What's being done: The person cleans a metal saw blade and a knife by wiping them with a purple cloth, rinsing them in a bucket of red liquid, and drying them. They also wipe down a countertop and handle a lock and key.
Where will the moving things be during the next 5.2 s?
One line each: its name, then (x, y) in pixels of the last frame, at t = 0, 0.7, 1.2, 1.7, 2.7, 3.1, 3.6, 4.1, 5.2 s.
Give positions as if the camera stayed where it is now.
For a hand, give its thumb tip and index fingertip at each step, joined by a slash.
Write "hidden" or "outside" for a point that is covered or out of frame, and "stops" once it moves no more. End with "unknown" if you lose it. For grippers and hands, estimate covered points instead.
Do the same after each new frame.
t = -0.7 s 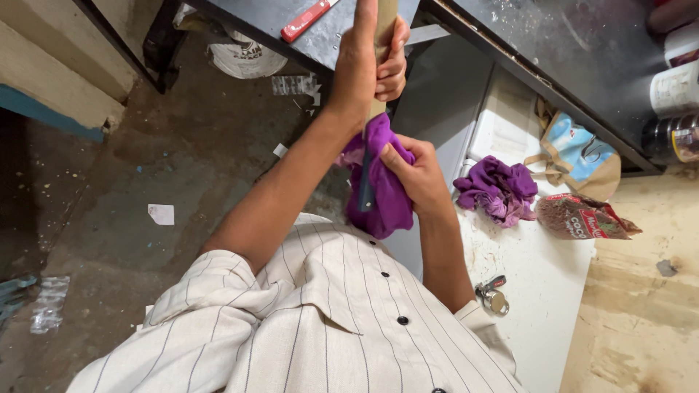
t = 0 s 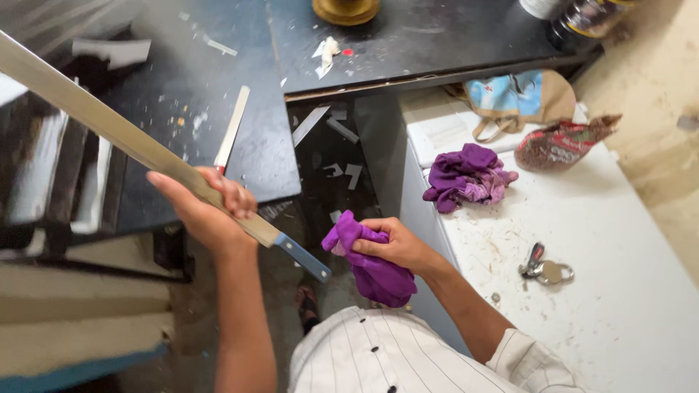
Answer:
long knife with blue handle: (140, 144) (465, 173) (471, 224) (460, 223) (516, 211) stops
serrated knife with red handle: (228, 140) (228, 140) (228, 140) (228, 140) (228, 140) (225, 140) (261, 144) (342, 147) (313, 215)
bright purple cloth: (375, 262) (460, 242) (522, 251) (586, 276) (415, 239) (336, 216) (292, 188) (319, 204) (374, 180)
left hand: (149, 183)/(214, 188) (451, 225)/(429, 228) (431, 230)/(412, 247) (408, 208)/(396, 226) (386, 220)/(382, 218) (232, 180)/(215, 169) (233, 183)/(232, 176) (294, 182)/(295, 193) (271, 245)/(269, 253)
right hand: (351, 247)/(343, 242) (463, 210)/(459, 202) (547, 222)/(539, 217) (653, 280)/(638, 268) (428, 210)/(421, 207) (348, 177)/(341, 180) (296, 146)/(292, 150) (320, 168)/(317, 166) (389, 145)/(386, 146)

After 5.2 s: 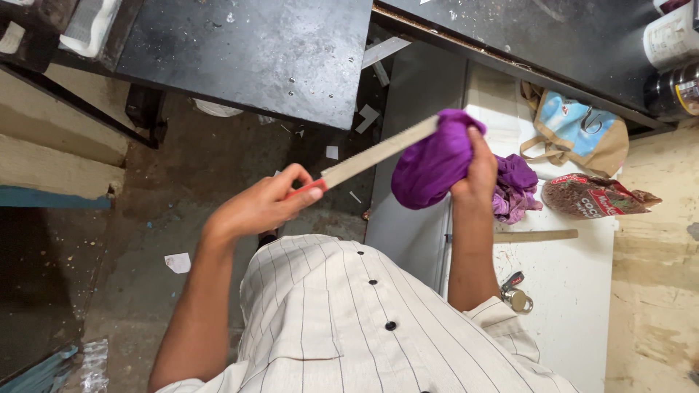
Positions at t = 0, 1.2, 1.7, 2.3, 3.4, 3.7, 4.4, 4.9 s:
serrated knife with red handle: (355, 165) (398, 135) (379, 166) (359, 179) (386, 150) (386, 145) (394, 142) (382, 148)
bright purple cloth: (434, 160) (359, 166) (415, 143) (467, 155) (355, 199) (345, 176) (353, 175) (362, 196)
left hand: (321, 192)/(309, 195) (360, 186)/(349, 179) (344, 211)/(329, 204) (318, 213)/(305, 211) (345, 186)/(328, 193) (351, 187)/(328, 187) (353, 182)/(331, 187) (345, 187)/(328, 189)
right hand: (473, 134)/(466, 131) (373, 159)/(378, 145) (432, 122)/(433, 115) (503, 132)/(496, 127) (355, 186)/(357, 168) (349, 171)/(358, 159) (357, 168)/(364, 154) (358, 174)/(357, 166)

